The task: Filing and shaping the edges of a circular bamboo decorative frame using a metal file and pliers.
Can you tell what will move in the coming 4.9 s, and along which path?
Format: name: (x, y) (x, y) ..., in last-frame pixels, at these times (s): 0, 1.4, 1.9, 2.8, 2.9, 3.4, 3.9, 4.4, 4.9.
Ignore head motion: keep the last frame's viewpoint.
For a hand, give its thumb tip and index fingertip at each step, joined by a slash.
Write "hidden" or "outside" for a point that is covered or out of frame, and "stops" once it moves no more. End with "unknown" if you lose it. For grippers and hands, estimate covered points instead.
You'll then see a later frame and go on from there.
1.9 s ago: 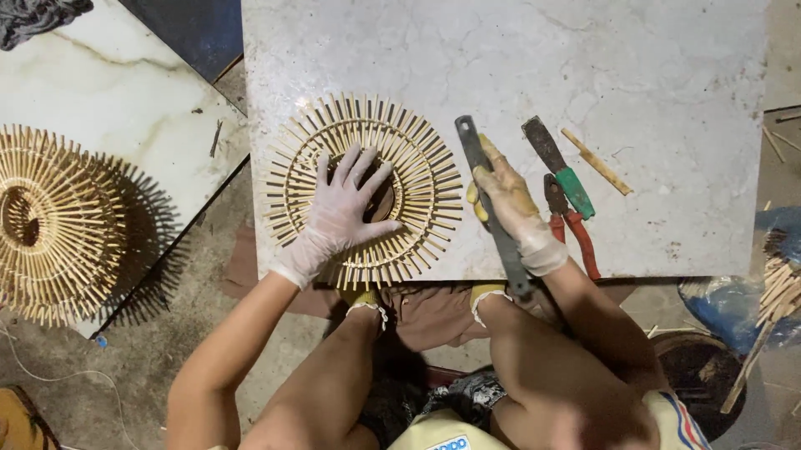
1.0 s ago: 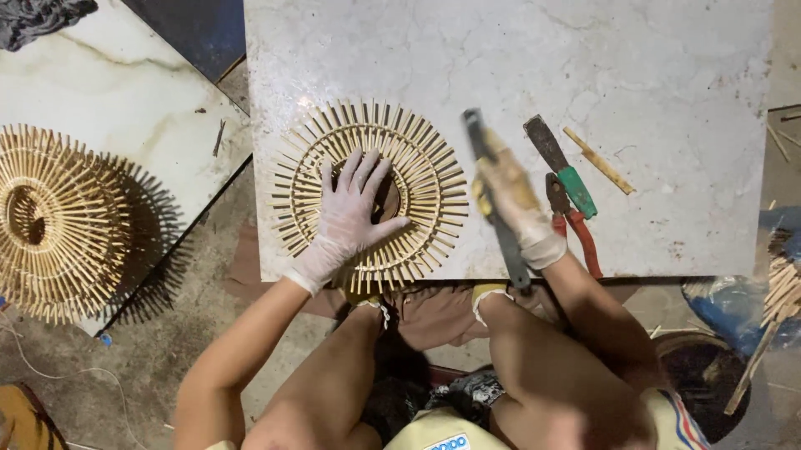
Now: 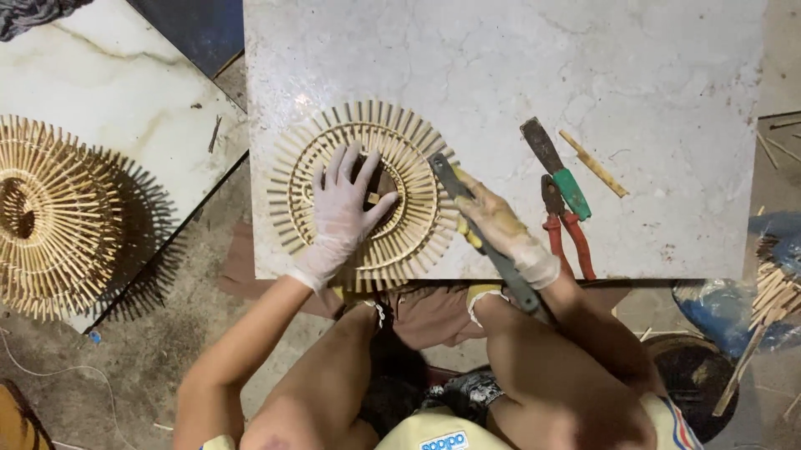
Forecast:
flat gray metal file: (486, 234) (496, 198) (489, 197) (498, 215) (497, 213) (505, 228) (514, 226) (505, 217) (498, 197)
left hand: (393, 196)/(371, 150) (384, 194)/(383, 147) (382, 207)/(389, 161) (375, 193)/(354, 144) (374, 197)/(366, 148) (391, 211)/(385, 159) (399, 209)/(382, 153) (399, 211)/(385, 157) (399, 212)/(387, 159)
right hand: (463, 198)/(461, 174) (472, 163)/(475, 131) (459, 158)/(457, 123) (476, 186)/(476, 151) (476, 185)/(481, 149) (481, 202)/(484, 166) (497, 188)/(503, 156) (482, 180)/(484, 147) (473, 159)/(475, 127)

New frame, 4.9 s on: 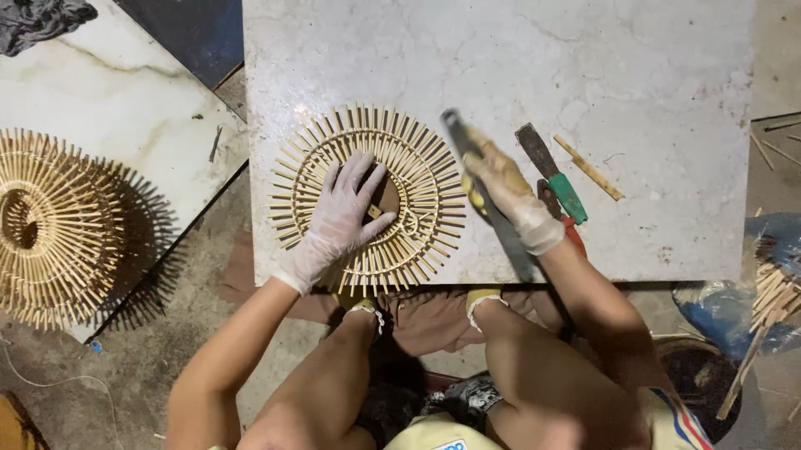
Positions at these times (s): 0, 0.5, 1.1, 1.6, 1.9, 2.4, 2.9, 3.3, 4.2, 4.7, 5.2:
flat gray metal file: (489, 198) (488, 186) (493, 222) (487, 206) (490, 213) (480, 222) (489, 234) (490, 223) (493, 225) (513, 214) (506, 215)
left hand: (392, 214)/(379, 162) (392, 217)/(378, 165) (388, 210)/(379, 156) (391, 212)/(379, 158) (390, 202)/(359, 149) (385, 188)/(358, 143) (386, 197)/(369, 153) (391, 205)/(378, 152) (395, 216)/(390, 163) (392, 206)/(371, 144) (394, 208)/(379, 151)
right hand: (464, 160)/(465, 130) (456, 159)/(452, 153) (468, 186)/(466, 154) (457, 175)/(457, 142) (463, 179)/(462, 145) (458, 188)/(460, 158) (465, 196)/(465, 167) (461, 190)/(457, 159) (467, 193)/(459, 168) (488, 188)/(492, 155) (487, 184)/(489, 149)

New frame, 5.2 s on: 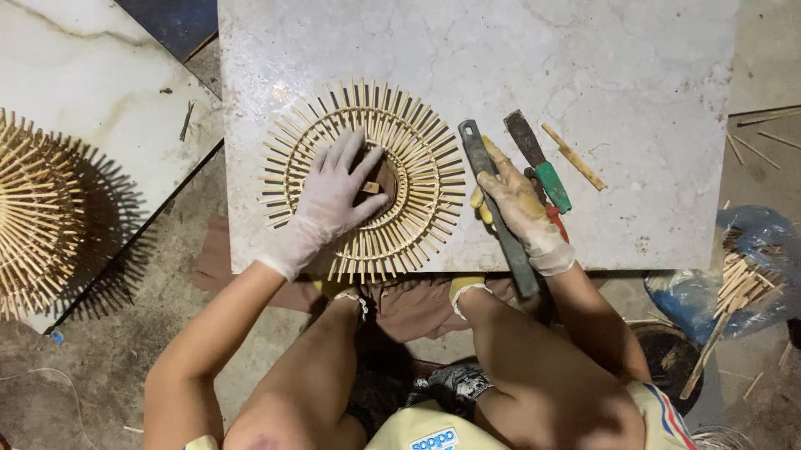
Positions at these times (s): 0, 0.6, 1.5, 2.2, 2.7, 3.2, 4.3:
flat gray metal file: (498, 207) (494, 208) (481, 217) (477, 201) (497, 215) (477, 250) (476, 252)
left hand: (385, 198)/(371, 139) (378, 187)/(360, 131) (379, 183)/(376, 134) (373, 181)/(373, 147) (379, 187)/(369, 141) (377, 175)/(356, 129) (382, 177)/(359, 131)
right hand: (480, 176)/(482, 140) (476, 179)/(480, 147) (462, 186)/(460, 152) (453, 164)/(449, 145) (475, 203)/(478, 156) (476, 242)/(445, 219) (476, 252)/(442, 221)

